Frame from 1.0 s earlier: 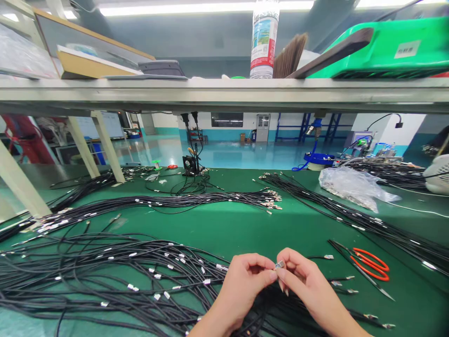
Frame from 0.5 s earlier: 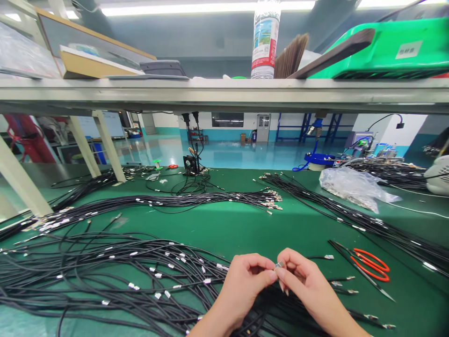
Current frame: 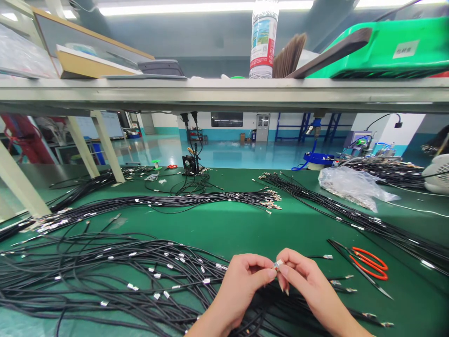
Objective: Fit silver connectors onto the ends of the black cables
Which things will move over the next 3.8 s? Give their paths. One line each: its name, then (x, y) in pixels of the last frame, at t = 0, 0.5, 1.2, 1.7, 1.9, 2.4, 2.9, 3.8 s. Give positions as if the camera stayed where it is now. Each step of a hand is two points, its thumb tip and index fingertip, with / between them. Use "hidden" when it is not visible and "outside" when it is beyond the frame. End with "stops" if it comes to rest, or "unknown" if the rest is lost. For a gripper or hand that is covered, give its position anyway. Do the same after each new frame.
black cable with silver connector: (278, 265) (278, 268) (276, 269) (281, 257) (296, 242) (394, 324) (362, 298) (362, 298)
black cable with silver connector: (327, 256) (327, 256) (327, 256) (327, 256) (327, 256) (327, 256) (335, 258) (358, 240)
left hand: (279, 274)/(278, 275) (281, 277)/(279, 274) (279, 274)/(277, 277) (277, 269)/(276, 260) (268, 261)/(270, 247) (315, 328)/(332, 312) outside/(330, 327) (341, 249)/(345, 256)
right hand: (278, 263)/(280, 277) (280, 261)/(287, 282) (279, 266)/(286, 287) (287, 254)/(292, 271) (304, 237)/(307, 251) (401, 324)/outside (330, 254)/(336, 258) (347, 237)/(353, 253)

